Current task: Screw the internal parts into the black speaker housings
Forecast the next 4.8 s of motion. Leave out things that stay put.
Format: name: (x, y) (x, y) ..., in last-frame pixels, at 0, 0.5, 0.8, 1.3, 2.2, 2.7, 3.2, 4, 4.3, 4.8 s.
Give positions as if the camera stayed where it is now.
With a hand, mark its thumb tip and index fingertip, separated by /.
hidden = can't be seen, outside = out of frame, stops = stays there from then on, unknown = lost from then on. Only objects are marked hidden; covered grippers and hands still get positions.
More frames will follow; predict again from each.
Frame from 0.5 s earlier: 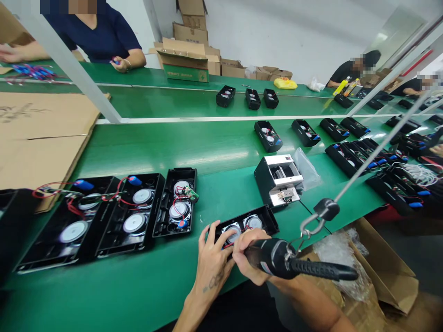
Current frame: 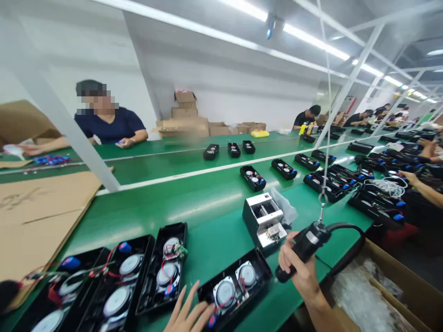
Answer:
black electric screwdriver: (302, 249) (286, 232) (286, 233) (287, 229) stops
black speaker housing: (234, 288) (224, 221) (219, 189) stops
black speaker housing: (165, 267) (165, 267) (165, 267) (165, 267) (225, 314) (228, 313) (219, 294) (226, 286) (226, 285) (227, 271)
right hand: (283, 247)/(285, 242) (279, 256)/(288, 243) (278, 257)/(285, 247) (256, 282)/(257, 269) (245, 263)/(244, 256) (228, 288)/(220, 256) (237, 292)/(226, 294) (234, 312)/(225, 320) (233, 313)/(225, 314) (224, 294)/(214, 289)

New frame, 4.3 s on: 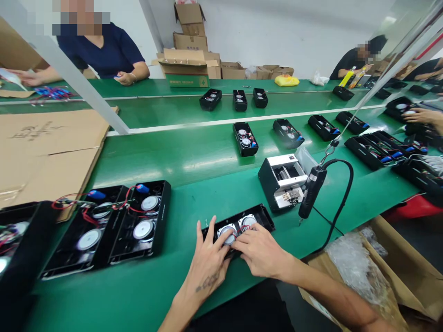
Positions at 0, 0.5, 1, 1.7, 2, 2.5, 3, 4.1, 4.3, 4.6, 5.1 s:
black electric screwdriver: (311, 193) (311, 193) (311, 193) (308, 188) (327, 197) (309, 180) (294, 227) (308, 229) (309, 229) (333, 187) (335, 217)
black speaker housing: (237, 231) (239, 223) (240, 222) (240, 231) (240, 229) (245, 225) (246, 225) (248, 224) (243, 230) (239, 235) (234, 240)
left hand: (229, 253)/(235, 243) (231, 241)/(226, 238) (230, 243)/(227, 239) (227, 248)/(229, 250) (227, 246)/(228, 248) (235, 242)/(232, 245) (242, 245)/(242, 242) (238, 241)/(244, 237) (233, 246)/(235, 247) (233, 253)/(230, 252) (248, 243)/(246, 242)
right hand: (243, 253)/(235, 252) (235, 239)/(226, 233) (234, 238)/(224, 233) (300, 193)/(307, 189) (310, 193)/(317, 188) (291, 186)/(298, 186) (253, 242)/(261, 223) unknown

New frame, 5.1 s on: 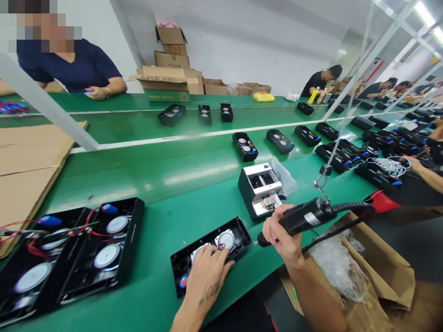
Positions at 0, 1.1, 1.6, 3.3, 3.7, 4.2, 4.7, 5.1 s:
black electric screwdriver: (298, 220) hidden (278, 239) (281, 199) stops
black speaker housing: (211, 255) (209, 256) (210, 253) (209, 153) stops
black speaker housing: (105, 247) (105, 247) (105, 247) (129, 243) (180, 248) (208, 253) (208, 256) (211, 252)
left hand: (229, 257)/(227, 256) (231, 258)/(227, 264) (216, 253)/(217, 247) (128, 281)/(144, 266) (204, 272)/(210, 261) (192, 280)/(193, 274) (180, 282)/(191, 274) (201, 281)/(204, 271)

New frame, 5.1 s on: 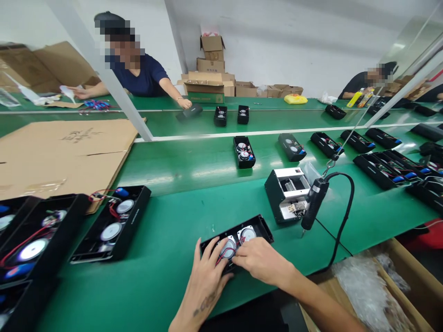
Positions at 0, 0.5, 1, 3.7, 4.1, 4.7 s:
black electric screwdriver: (314, 204) (314, 204) (314, 204) hidden hidden (329, 212)
black speaker housing: (235, 243) (234, 238) (233, 233) (251, 237) stops

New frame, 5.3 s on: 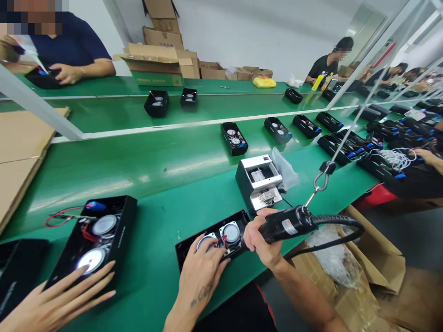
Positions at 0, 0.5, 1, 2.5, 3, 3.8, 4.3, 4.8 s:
black electric screwdriver: (280, 226) hidden hidden (281, 194) stops
black speaker housing: (215, 242) (214, 241) (213, 253) (170, 148) stops
black speaker housing: (96, 247) (96, 247) (96, 247) (75, 275) (195, 270) (208, 257) (212, 252) (215, 251)
left hand: (224, 253)/(227, 253) (227, 256)/(227, 256) (212, 246)/(210, 234) (87, 313)/(103, 291) (192, 292)/(201, 283) (180, 261)/(185, 257) (208, 279)/(206, 267) (202, 279)/(212, 269)

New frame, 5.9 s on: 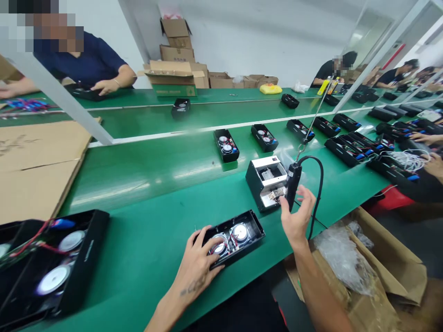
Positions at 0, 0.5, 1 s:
black electric screwdriver: (292, 186) (316, 190) (295, 188)
right hand: (282, 196)/(295, 185) (292, 190)/(300, 179) (272, 196)/(279, 182)

